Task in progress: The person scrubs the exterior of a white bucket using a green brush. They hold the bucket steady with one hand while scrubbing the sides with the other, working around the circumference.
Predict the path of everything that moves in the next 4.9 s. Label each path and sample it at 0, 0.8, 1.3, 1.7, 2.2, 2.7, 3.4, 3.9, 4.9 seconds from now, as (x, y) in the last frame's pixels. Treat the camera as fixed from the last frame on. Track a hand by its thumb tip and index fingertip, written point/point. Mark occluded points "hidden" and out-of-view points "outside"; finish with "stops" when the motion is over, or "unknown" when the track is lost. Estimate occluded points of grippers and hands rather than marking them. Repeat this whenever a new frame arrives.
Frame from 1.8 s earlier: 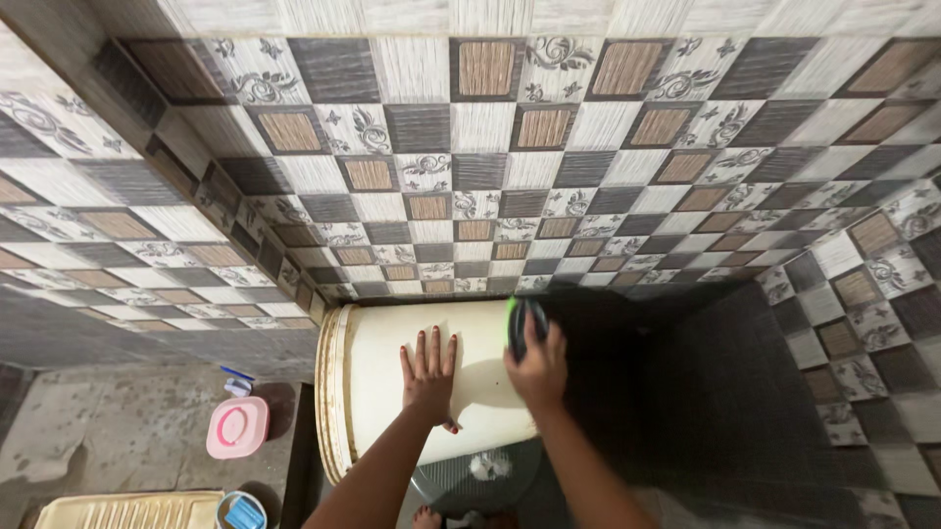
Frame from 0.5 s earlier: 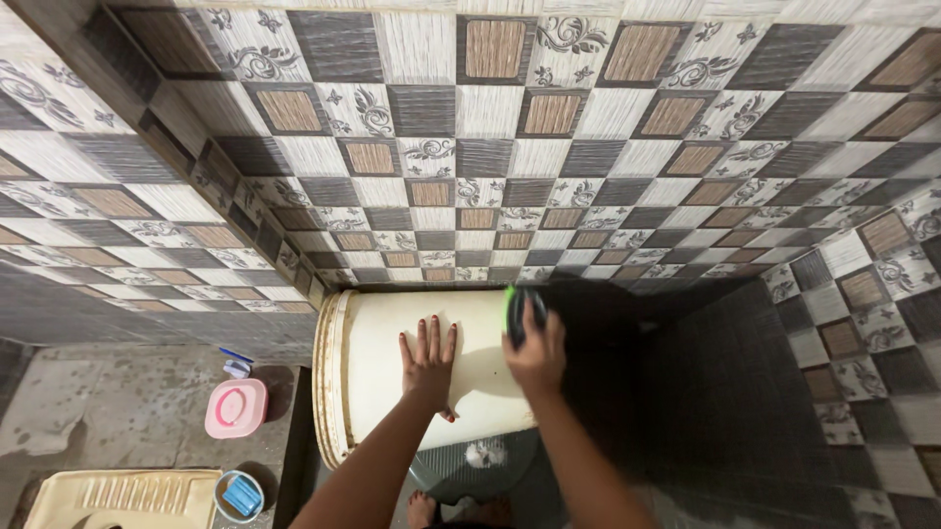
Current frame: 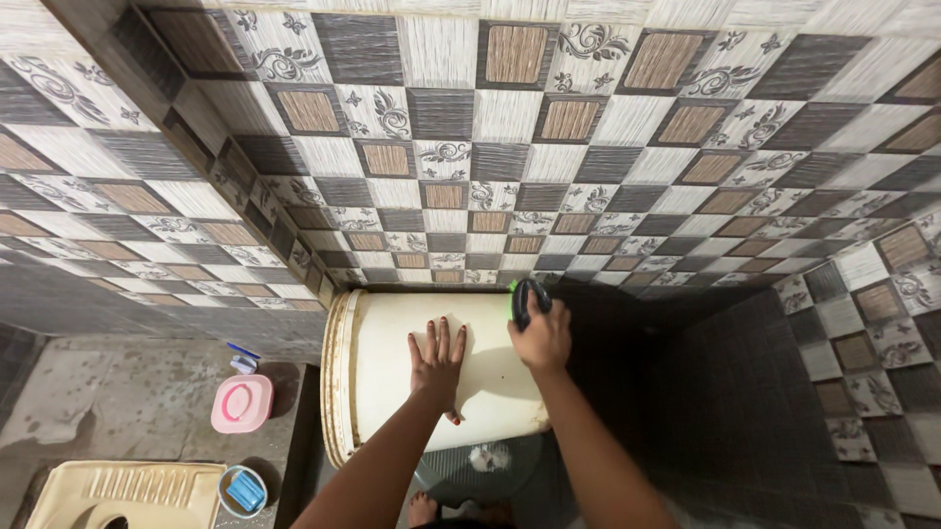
green and black scrub brush: (528, 306) (527, 307) (524, 316) (538, 410) (541, 335) (538, 312) (538, 323) (541, 376) (535, 309)
right hand: (511, 324)/(531, 290) (509, 328)/(531, 294) (508, 337)/(527, 298) (518, 424)/(544, 385) (524, 362)/(545, 323) (523, 331)/(542, 300) (519, 341)/(540, 305) (524, 400)/(546, 361) (524, 321)/(541, 291)

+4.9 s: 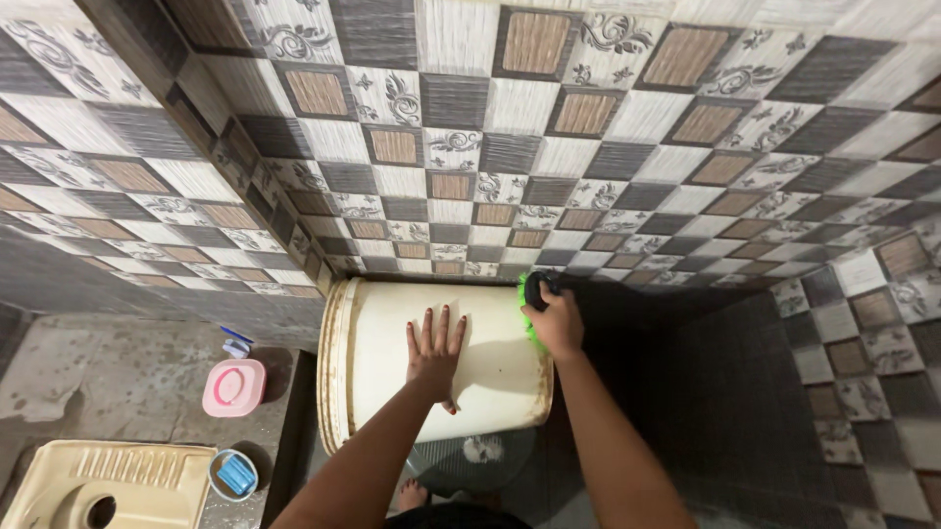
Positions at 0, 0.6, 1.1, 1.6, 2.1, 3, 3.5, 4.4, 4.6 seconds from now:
green and black scrub brush: (535, 301) (538, 312) (539, 386) (538, 347) (534, 298) (541, 358) (537, 305) (534, 304) (536, 373)
right hand: (523, 313)/(542, 284) (519, 334)/(543, 296) (520, 410)/(545, 370) (517, 368)/(544, 331) (520, 307)/(539, 283) (518, 381)/(545, 343) (521, 321)/(542, 294) (517, 326)/(539, 289) (516, 395)/(538, 354)

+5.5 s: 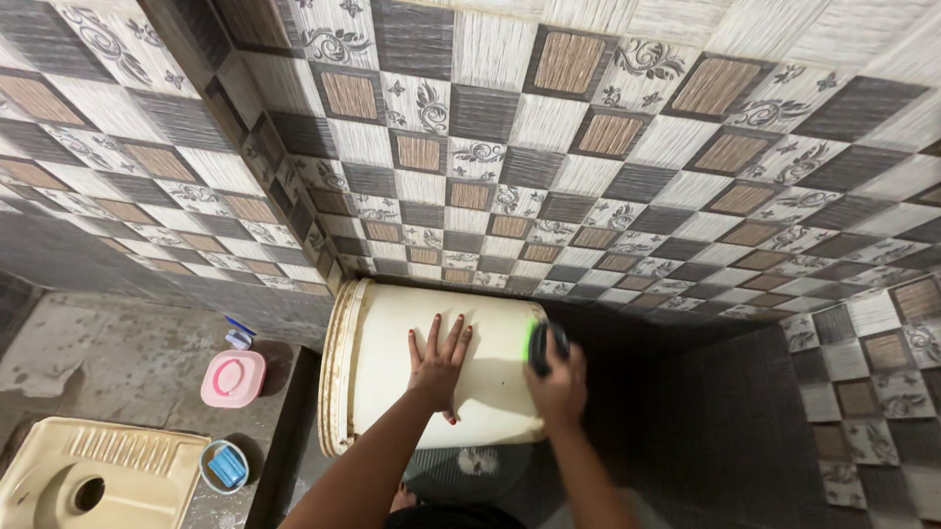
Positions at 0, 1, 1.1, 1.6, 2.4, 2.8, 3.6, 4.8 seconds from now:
green and black scrub brush: (544, 345) (544, 310) (545, 370) (545, 314) (539, 308) (540, 391) (535, 398) (533, 387)
right hand: (524, 367)/(550, 332) (527, 334)/(549, 301) (524, 391)/(553, 354) (528, 329)/(549, 302) (525, 319)/(547, 292) (520, 408)/(547, 374) (516, 421)/(538, 383) (512, 411)/(539, 371)

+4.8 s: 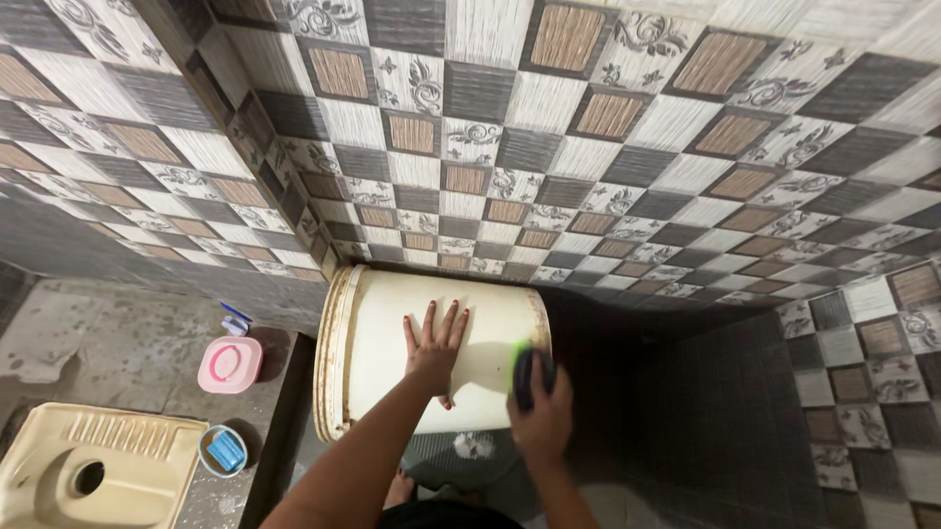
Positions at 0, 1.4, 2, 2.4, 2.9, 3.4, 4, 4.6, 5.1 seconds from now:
green and black scrub brush: (529, 375) (468, 370) (463, 384) (541, 404) (535, 304) (537, 330) (538, 347) (538, 369) (543, 355)
left hand: (447, 412)/(462, 311) (413, 254)/(446, 256) (411, 258)/(440, 260) (485, 381)/(486, 297) (461, 405)/(455, 305) (454, 408)/(451, 313) (441, 410)/(455, 313) (443, 409)/(456, 311) (452, 407)/(459, 313)
right hand: (508, 398)/(535, 359) (508, 369)/(459, 341) (494, 388)/(457, 361) (518, 409)/(553, 378) (521, 314)/(540, 286) (519, 348)/(542, 318) (514, 367)/(542, 334) (519, 389)/(542, 354) (520, 378)/(549, 342)

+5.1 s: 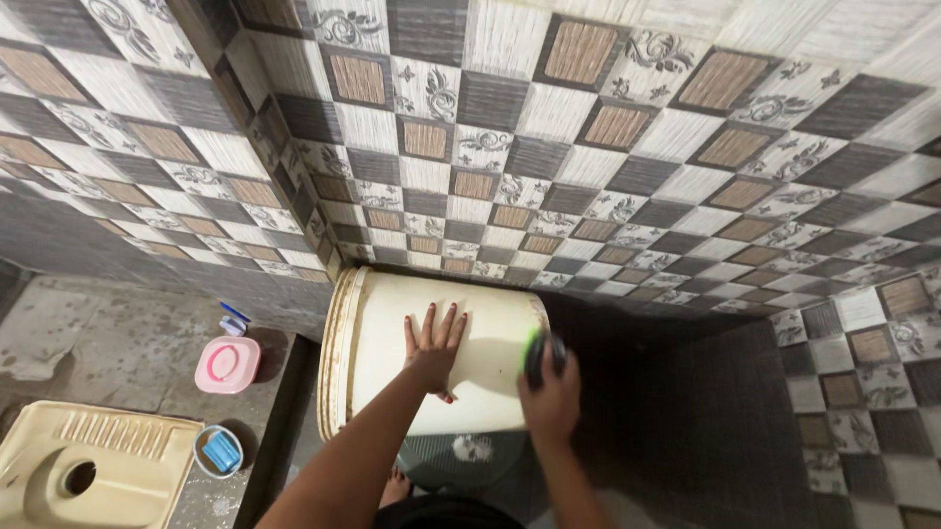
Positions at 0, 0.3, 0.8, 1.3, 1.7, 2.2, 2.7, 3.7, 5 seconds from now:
green and black scrub brush: (541, 357) (539, 319) (540, 404) (539, 357) (537, 334) (528, 426) (536, 302) (527, 362) (535, 352)
right hand: (518, 379)/(547, 344) (519, 339)/(544, 309) (517, 419)/(544, 388) (520, 376)/(544, 343) (517, 350)/(541, 322) (506, 437)/(532, 409) (516, 315)/(538, 289) (508, 384)/(531, 346) (513, 373)/(539, 336)

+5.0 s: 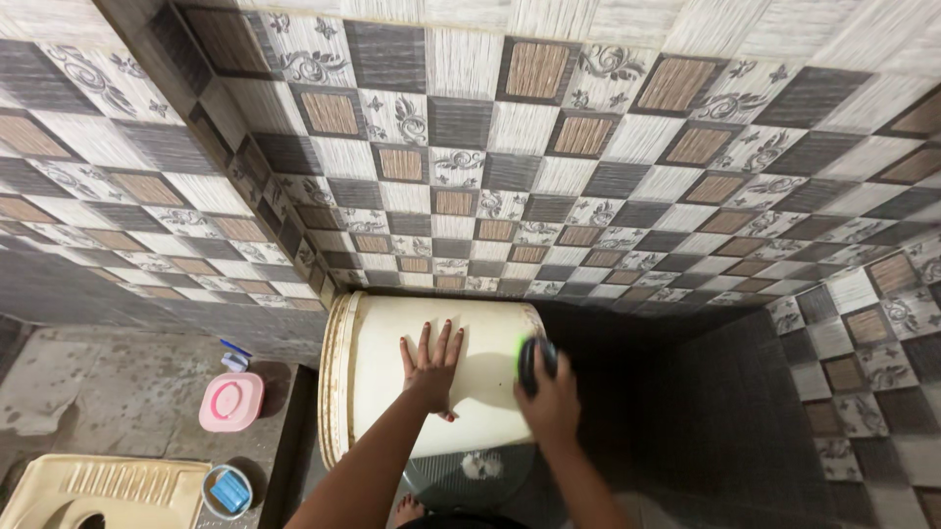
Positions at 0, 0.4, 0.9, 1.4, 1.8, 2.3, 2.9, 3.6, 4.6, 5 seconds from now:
green and black scrub brush: (535, 363) (533, 330) (533, 314) (531, 383) (531, 310) (528, 319) (527, 381) (526, 373) (519, 306) (528, 397)
right hand: (515, 386)/(537, 347) (513, 352)/(538, 315) (514, 331)/(533, 300) (512, 406)/(534, 366) (513, 328)/(533, 299) (511, 340)/(530, 305) (509, 402)/(530, 362) (509, 396)/(529, 356) (505, 320)/(520, 295) (509, 420)/(530, 377)

